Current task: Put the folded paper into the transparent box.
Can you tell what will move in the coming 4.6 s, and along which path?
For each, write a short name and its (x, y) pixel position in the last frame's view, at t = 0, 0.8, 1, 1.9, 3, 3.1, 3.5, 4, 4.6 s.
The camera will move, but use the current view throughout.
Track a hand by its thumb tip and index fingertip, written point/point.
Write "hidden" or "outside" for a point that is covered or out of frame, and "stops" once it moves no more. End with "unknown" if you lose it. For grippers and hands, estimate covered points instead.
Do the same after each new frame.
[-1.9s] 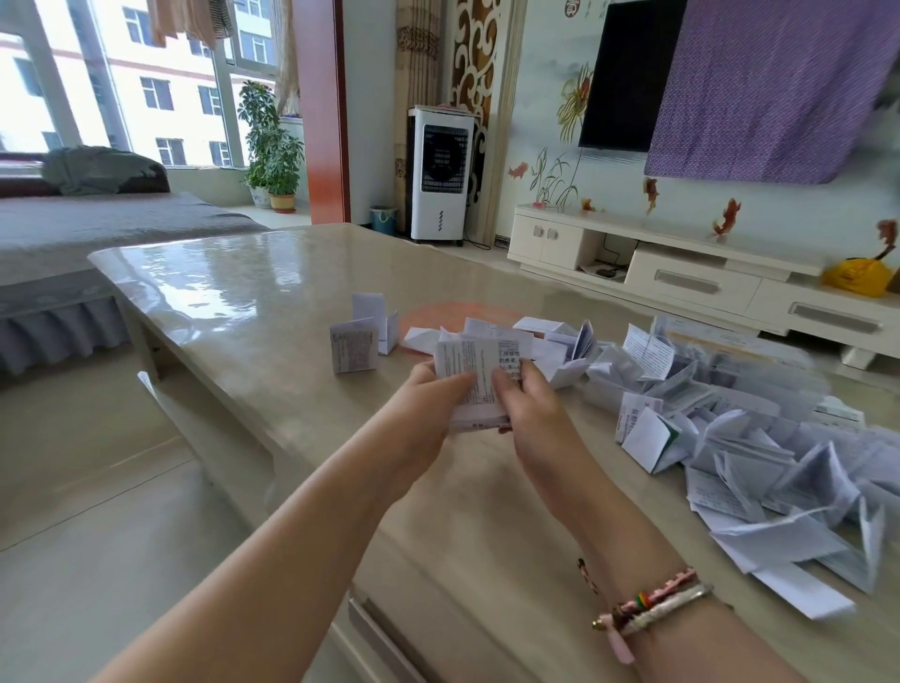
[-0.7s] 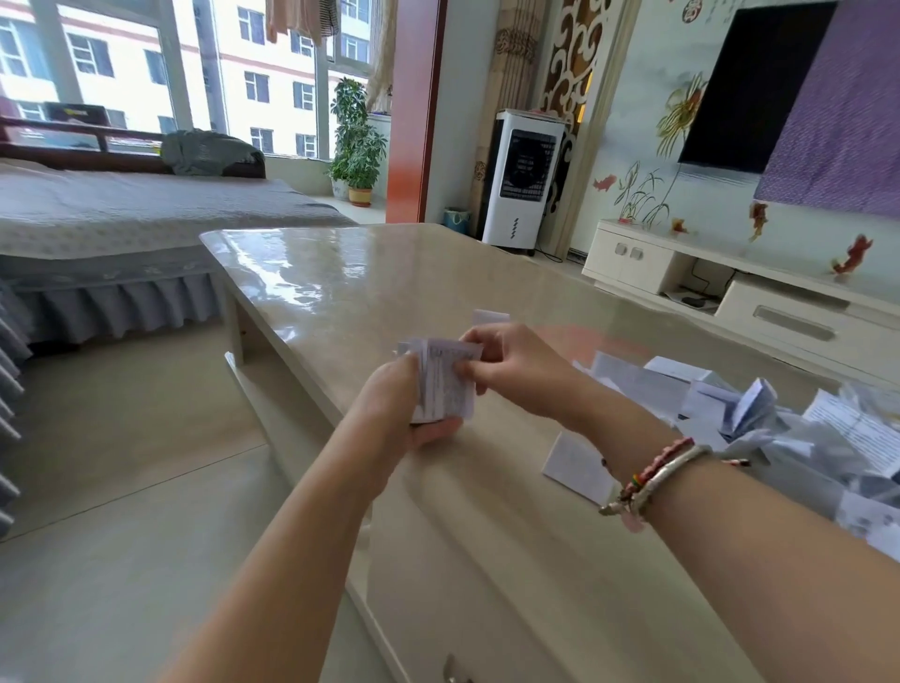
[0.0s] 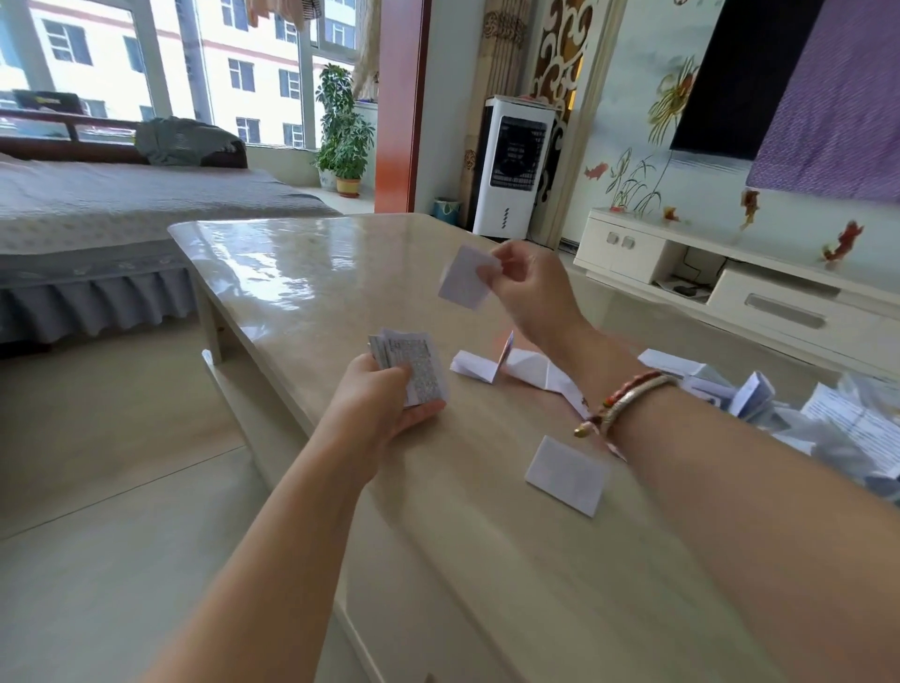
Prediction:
stack of folded paper leaflets: (409, 369) (423, 363) (422, 363) (474, 387) (584, 435) (584, 430) (577, 451) (566, 444) (534, 454)
folded white paper: (467, 277) (437, 360) (433, 360) hidden hidden hidden hidden hidden hidden
folded white paper: (475, 366) (478, 365) (507, 300) (466, 364) hidden hidden hidden hidden hidden
flat folded white paper: (567, 475) (567, 475) (567, 475) (561, 479) (592, 420) (593, 418) hidden hidden hidden
left hand: (407, 364)/(415, 352) (435, 372)/(438, 350) (432, 375)/(431, 351) (483, 399)/(484, 382) (600, 431)/(572, 400) (596, 432)/(565, 401) (583, 475)/(547, 427) (585, 455)/(541, 427) (544, 455)/(551, 437)
right hand: (476, 272)/(478, 274) (521, 357)/(495, 352) (523, 304)/(511, 295) (549, 475)/(563, 466) (604, 437)/(620, 442) (614, 443)/(629, 416) (632, 518)/(614, 384) (650, 468)/(656, 380) (709, 504)/(679, 466)

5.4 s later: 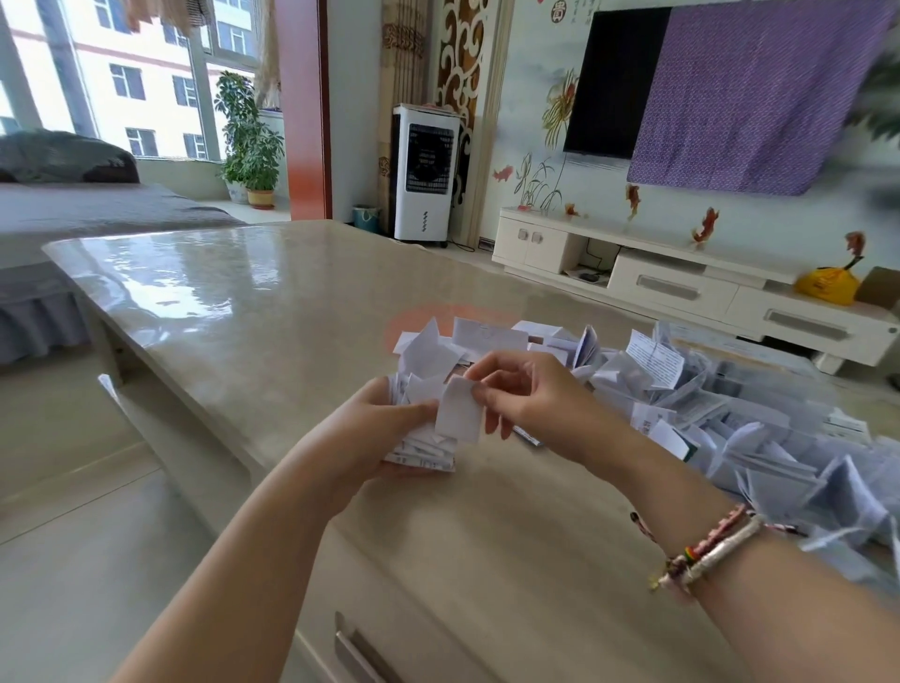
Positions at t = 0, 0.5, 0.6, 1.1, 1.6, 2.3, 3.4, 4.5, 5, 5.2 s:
stack of folded paper leaflets: (422, 425) (388, 413) (359, 404) (348, 393) (409, 383) (452, 397) (410, 384) (439, 400) (419, 399) (415, 399)
small folded white paper: (458, 408) (401, 399) (372, 390) hidden hidden hidden hidden hidden hidden hidden
creased folded white paper: (427, 353) (427, 353) (427, 353) (412, 342) (415, 359) (448, 370) hidden hidden hidden hidden
long folded white paper: (489, 338) (489, 338) (489, 338) (489, 338) (489, 338) (489, 338) (483, 343) (466, 386) (425, 388) hidden
left hand: (444, 402)/(451, 397) (389, 399)/(392, 386) (366, 390)/(367, 375) (356, 379)/(351, 368) (398, 369)/(417, 363) (463, 372)/(466, 357) (425, 384)/(402, 358) (463, 404)/(456, 371) (432, 397)/(424, 375) (435, 394)/(415, 374)
right hand: (473, 390)/(465, 392) (433, 360)/(411, 345) (422, 347)/(394, 334) (433, 346)/(413, 350) (412, 414)/(406, 363) (465, 362)/(458, 343) (505, 317)/(502, 328) (476, 378)/(479, 358) (502, 392)/(501, 354) (519, 441)/(480, 381)

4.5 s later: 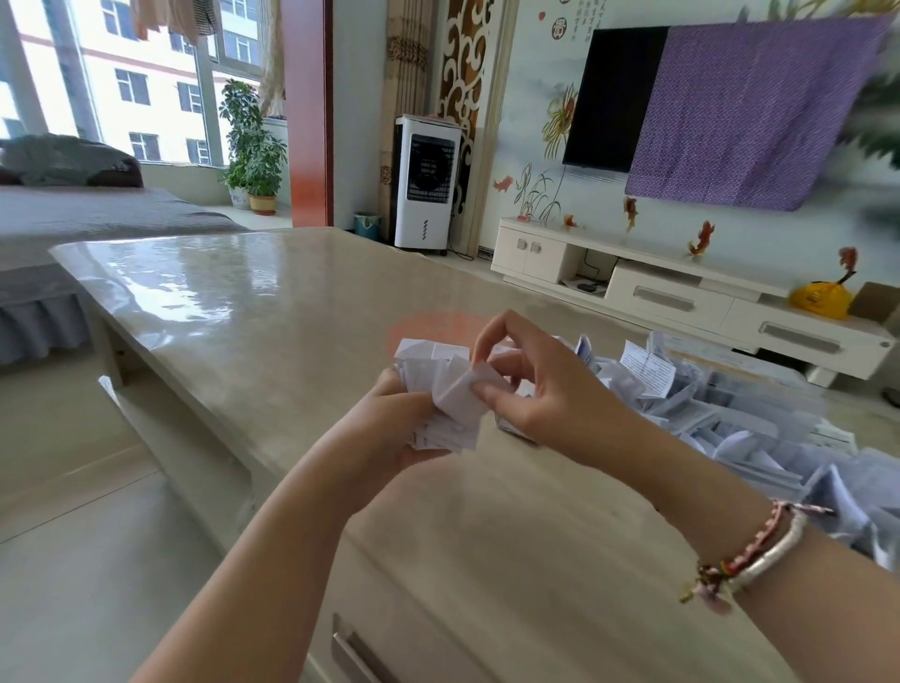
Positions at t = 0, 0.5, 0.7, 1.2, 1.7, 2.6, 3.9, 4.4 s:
stack of folded paper leaflets: (439, 404) (419, 404) (415, 403) (415, 404) (400, 398) (341, 387) (437, 377) (510, 384)
long folded white paper: (465, 391) (426, 393) hidden hidden hidden hidden hidden hidden
bent printed leaflet: (515, 427) (515, 427) (515, 427) (519, 422) (405, 382) (334, 371) hidden hidden
wide folded white paper: (430, 349) (430, 349) (430, 349) (430, 349) (430, 349) (375, 332) hidden hidden
folded printed leaflet: hidden (495, 381) (495, 381) (495, 381) hidden hidden (473, 361) (527, 379)
left hand: (463, 408)/(456, 377) (432, 401)/(424, 381) (435, 399)/(415, 380) (424, 401)/(403, 383) (396, 369)/(416, 376) (346, 371)/(325, 368) (441, 365)/(427, 345) (523, 375)/(514, 355)
right hand: (476, 384)/(479, 365) (500, 398)/(500, 361) (516, 446)/(479, 387) (513, 390)/(518, 386) (422, 390)/(416, 384) (399, 326)/(411, 334) (477, 366)/(474, 367) (531, 374)/(530, 364)

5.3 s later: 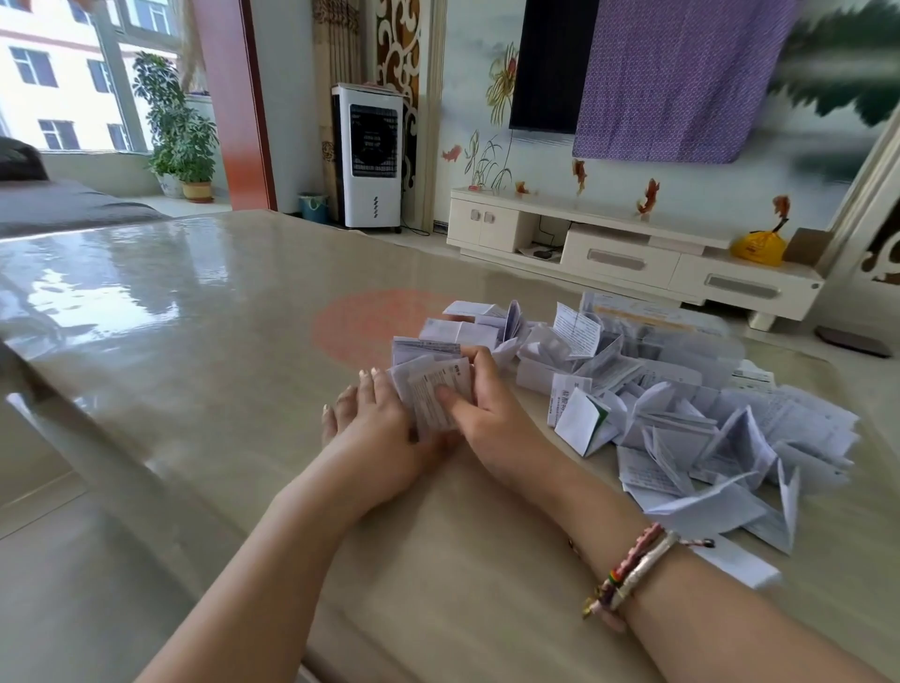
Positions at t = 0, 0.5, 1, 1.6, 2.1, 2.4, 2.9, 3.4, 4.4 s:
stack of folded paper leaflets: (432, 386) (437, 382) (419, 369) (370, 384) (393, 386) (383, 387) (341, 371) (344, 372) (364, 371)
folded printed leaflet: (437, 391) (443, 396) (425, 374) (377, 384) hidden hidden hidden hidden hidden
folded white paper: (461, 335) (461, 335) (461, 335) (461, 338) (414, 379) (405, 385) (363, 368) (367, 367) hidden
folded white paper: hidden hidden hidden (425, 326) (425, 326) (425, 326) (432, 335) (391, 339) (374, 373)
right hand: (437, 388)/(438, 363) (435, 425)/(442, 364) (422, 394)/(417, 349) (478, 335)/(464, 329) (413, 366)/(393, 373) (404, 369)/(396, 354) (445, 334)/(445, 327) (390, 335)/(360, 315) (497, 311)/(507, 319)

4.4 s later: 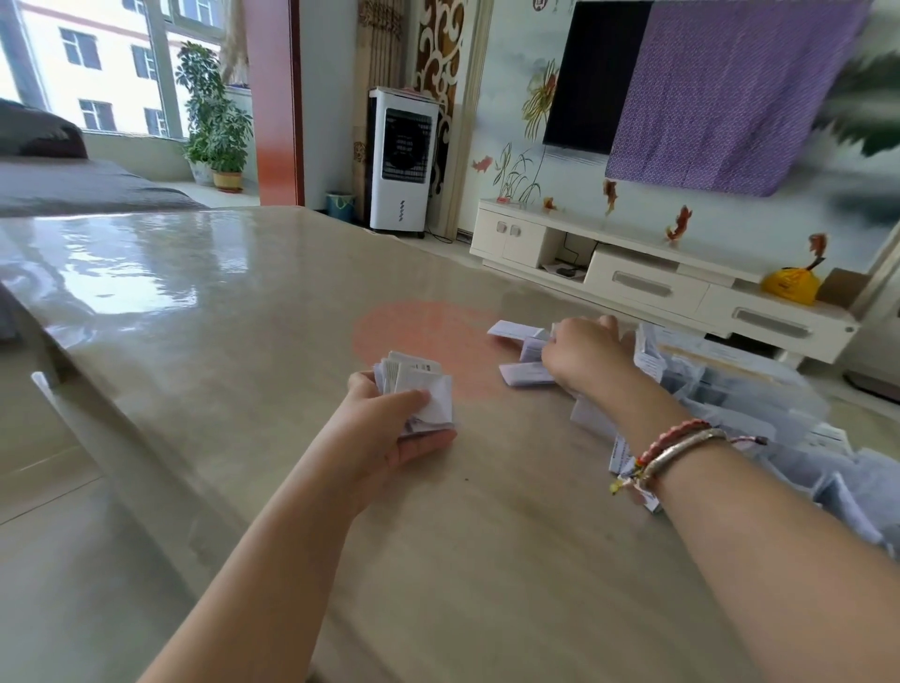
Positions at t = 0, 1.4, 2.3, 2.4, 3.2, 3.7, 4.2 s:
stack of folded paper leaflets: (416, 394) (512, 426) (477, 413) (472, 412) (502, 427) (501, 420) (489, 418)
folded leaflet with dark blue markings: hidden (528, 423) (488, 400) (483, 398) hidden hidden hidden
folded white paper: (527, 375) (527, 375) (573, 366) (565, 352) (547, 411) (533, 395) (500, 409)
left hand: (430, 397)/(410, 376) (535, 389)/(535, 401) (482, 383)/(470, 384) (477, 382)/(463, 382) (532, 417)/(512, 399) (520, 401)/(510, 402) (511, 419)/(495, 402)
right hand: (556, 339)/(562, 348) (545, 432)/(550, 438) (581, 358)/(594, 361) (570, 353)/(590, 354) (540, 413)/(544, 401) (525, 390)/(524, 388) (597, 352)/(604, 325)

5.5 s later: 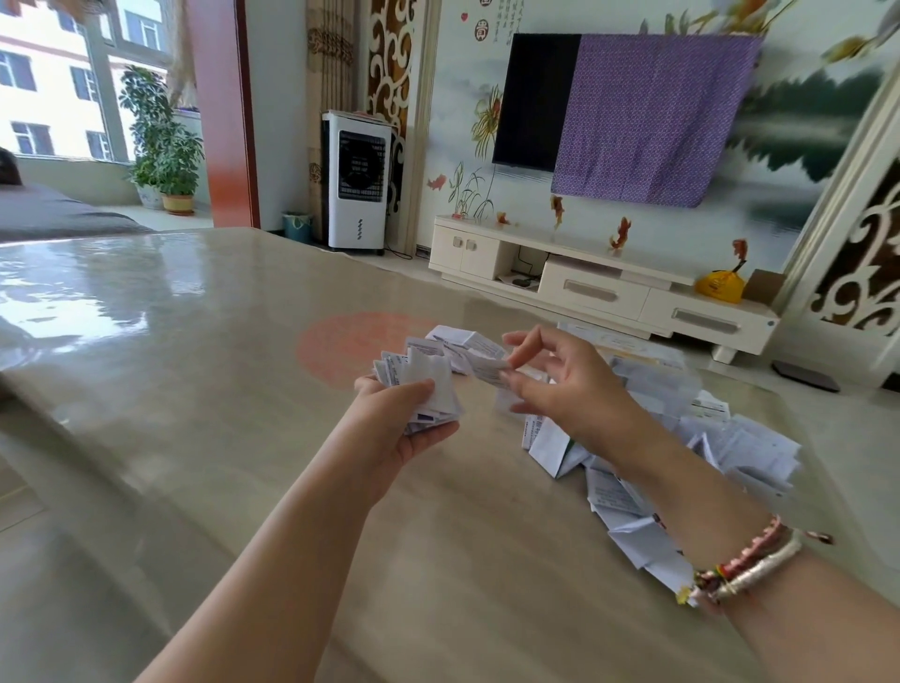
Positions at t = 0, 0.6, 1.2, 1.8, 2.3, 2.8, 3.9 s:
stack of folded paper leaflets: (419, 390) (430, 384) (471, 385) (477, 411) (481, 407) (472, 439) (458, 433)
narrow folded printed leaflet: (491, 368) (501, 389) (541, 372) hidden hidden hidden hidden
left hand: (434, 384)/(419, 377) (453, 381)/(461, 372) (483, 385)/(454, 366) (515, 445)/(479, 384) (500, 441)/(472, 404) (464, 449)/(457, 423) (468, 466)/(464, 428)
right hand: (498, 372)/(509, 370) (513, 387)/(528, 381) (537, 387)/(548, 361) (493, 443)/(476, 445) (487, 444)/(480, 440) (519, 389)/(523, 371) (481, 441)/(479, 390)

